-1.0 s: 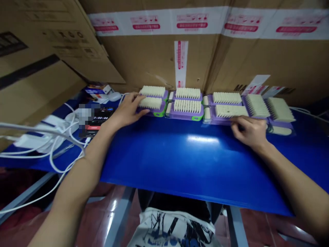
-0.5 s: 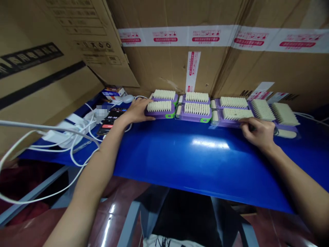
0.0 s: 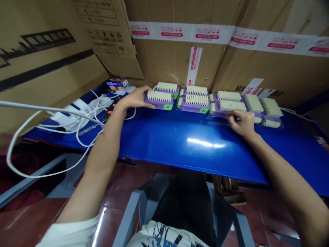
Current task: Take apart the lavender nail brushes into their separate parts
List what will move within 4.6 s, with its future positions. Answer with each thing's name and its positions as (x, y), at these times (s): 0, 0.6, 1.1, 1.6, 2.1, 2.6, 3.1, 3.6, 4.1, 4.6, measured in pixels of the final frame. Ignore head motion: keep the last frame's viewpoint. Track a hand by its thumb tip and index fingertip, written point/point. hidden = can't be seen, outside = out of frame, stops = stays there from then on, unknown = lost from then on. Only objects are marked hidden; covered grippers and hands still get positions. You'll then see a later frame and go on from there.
lavender nail brush: (159, 100) (201, 124) (203, 123) (206, 127) (208, 127) (204, 130) (202, 131) (211, 125) (200, 135) (225, 131)
clear plastic cap: hidden (183, 120) (182, 121) (184, 124) (184, 119) (181, 125) (179, 130) (186, 120) (188, 132) (196, 135)
cream pumice roller with green ends: hidden hidden (183, 120) (185, 124) (186, 119) (183, 124) (180, 131) (188, 120) (188, 131) (211, 126)
left hand: (155, 108)/(152, 92) (197, 135)/(194, 116) (190, 134)/(192, 114) (189, 137)/(192, 119) (192, 130)/(194, 113) (187, 126)/(189, 115) (191, 129)/(186, 120) (191, 134)/(192, 113) (195, 140)/(198, 125) (191, 141)/(197, 124)
right hand: (229, 115)/(224, 116) (204, 140)/(204, 112) (202, 136)/(203, 114) (205, 137)/(204, 119) (207, 136)/(207, 123) (206, 137)/(206, 125) (205, 139)/(203, 125) (208, 136)/(210, 117) (194, 139)/(191, 113) (212, 139)/(217, 116)

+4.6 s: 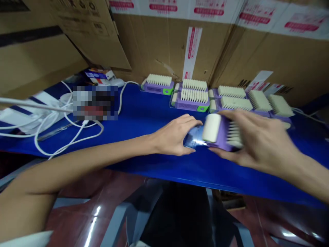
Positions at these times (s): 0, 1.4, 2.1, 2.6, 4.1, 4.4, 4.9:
lavender nail brush: (229, 134) (202, 115) (199, 117) (204, 115) (217, 115) (207, 119) (196, 123)
clear plastic cap: (193, 138) hidden hidden hidden (166, 112) stops
cream pumice roller with green ends: (211, 128) (175, 111) (171, 113) (178, 108) (226, 122) (227, 122) (217, 123)
left hand: (188, 148)/(196, 126) (188, 130)/(185, 102) (188, 132)/(183, 104) (188, 130)/(185, 98) (221, 117)/(220, 116) (224, 117)/(221, 119) (192, 128)/(201, 116)
right hand: (215, 146)/(221, 117) (207, 134)/(213, 108) (207, 140)/(213, 114) (206, 136)/(213, 103) (213, 128)/(218, 117) (211, 128)/(221, 119) (206, 129)/(216, 121)

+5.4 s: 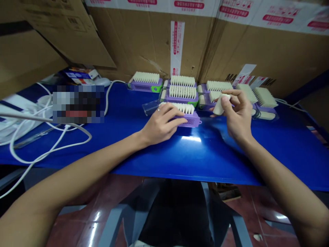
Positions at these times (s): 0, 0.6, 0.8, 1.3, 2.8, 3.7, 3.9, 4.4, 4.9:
lavender nail brush: (182, 115) (189, 116) (182, 117) (187, 117) (191, 120) (182, 123) (181, 122) (179, 123) (179, 125)
cream pumice roller with green ends: (221, 104) (184, 124) (156, 91) (138, 107) (142, 106) stops
left hand: (177, 121)/(188, 121) (186, 130)/(200, 123) (162, 103)/(169, 97) (141, 119)/(148, 99) (184, 133)/(182, 93) (168, 133)/(187, 105) (168, 134)/(185, 106) (170, 136)/(183, 107) (175, 141)/(183, 110)
right hand: (221, 97)/(220, 94) (184, 140)/(187, 101) (188, 131)/(189, 102) (191, 131)/(191, 112) (189, 134)/(188, 102) (189, 138)/(187, 107) (190, 136)/(190, 105) (190, 135)/(188, 111) (186, 138)/(181, 119)

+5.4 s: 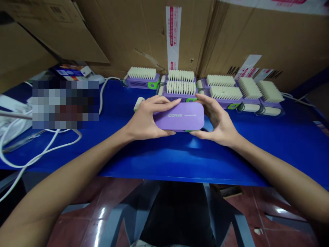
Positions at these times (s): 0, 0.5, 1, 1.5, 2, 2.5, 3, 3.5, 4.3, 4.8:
lavender nail brush: (179, 117) (178, 118) (179, 118) (181, 126) (181, 130) (184, 128) (187, 118) (187, 121) (213, 115) (194, 101)
left hand: (176, 131)/(183, 101) (180, 133)/(181, 98) (183, 136)/(183, 104) (178, 137)/(187, 113) (177, 142)/(188, 118) (181, 144)/(184, 112) (179, 131)/(174, 101) (188, 144)/(168, 88) (218, 155)/(238, 74) (203, 123)/(197, 85)
right hand: (189, 135)/(191, 98) (195, 128)/(197, 107) (193, 135)/(190, 96) (188, 142)/(185, 107) (189, 144)/(183, 119) (195, 144)/(192, 117) (196, 140)/(194, 114) (195, 151)/(197, 118) (197, 142)/(208, 100) (184, 136)/(192, 90)

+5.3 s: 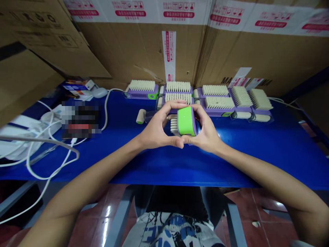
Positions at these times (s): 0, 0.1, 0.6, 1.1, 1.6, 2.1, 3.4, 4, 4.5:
lavender nail brush: (185, 122) (183, 123) (181, 135) (180, 125) (178, 123) (179, 124) (175, 128) (173, 125) (173, 122)
left hand: (180, 151)/(187, 108) (178, 162)/(189, 108) (184, 151)/(189, 121) (180, 136)/(175, 114) (175, 139)/(173, 115) (177, 148)/(175, 112) (181, 159)/(183, 108) (180, 153)/(176, 108) (175, 143)/(175, 108)
right hand: (175, 146)/(184, 111) (174, 146)/(183, 110) (172, 153)/(175, 125) (174, 143)/(170, 116) (173, 140)/(166, 109) (172, 142)/(165, 107) (170, 145)/(162, 124) (171, 143)/(157, 127) (173, 141)/(160, 123)

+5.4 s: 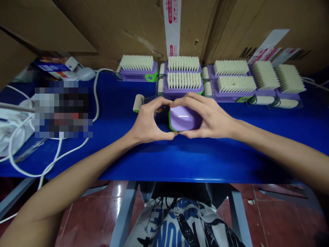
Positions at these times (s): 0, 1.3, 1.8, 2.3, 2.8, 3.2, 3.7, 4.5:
lavender nail brush: (185, 119) (192, 121) (188, 118) (183, 127) (184, 123) (177, 120) (185, 123) (193, 120)
cream pumice roller with green ends: (138, 103) (138, 103) (138, 103) (138, 103) (138, 103) (133, 102) (122, 102) (122, 102)
left hand: (178, 133)/(175, 109) (176, 135)/(174, 112) (163, 127)/(170, 113) (166, 137)/(174, 106) (175, 139)/(172, 109) (168, 132)/(164, 103) (177, 139)/(171, 109) (186, 140)/(178, 98)
right hand: (178, 140)/(167, 107) (206, 136)/(204, 102) (220, 119)/(218, 109) (210, 137)/(204, 130) (203, 129)/(198, 128) (212, 122)/(211, 117) (213, 123)/(209, 99) (194, 137)/(196, 102)

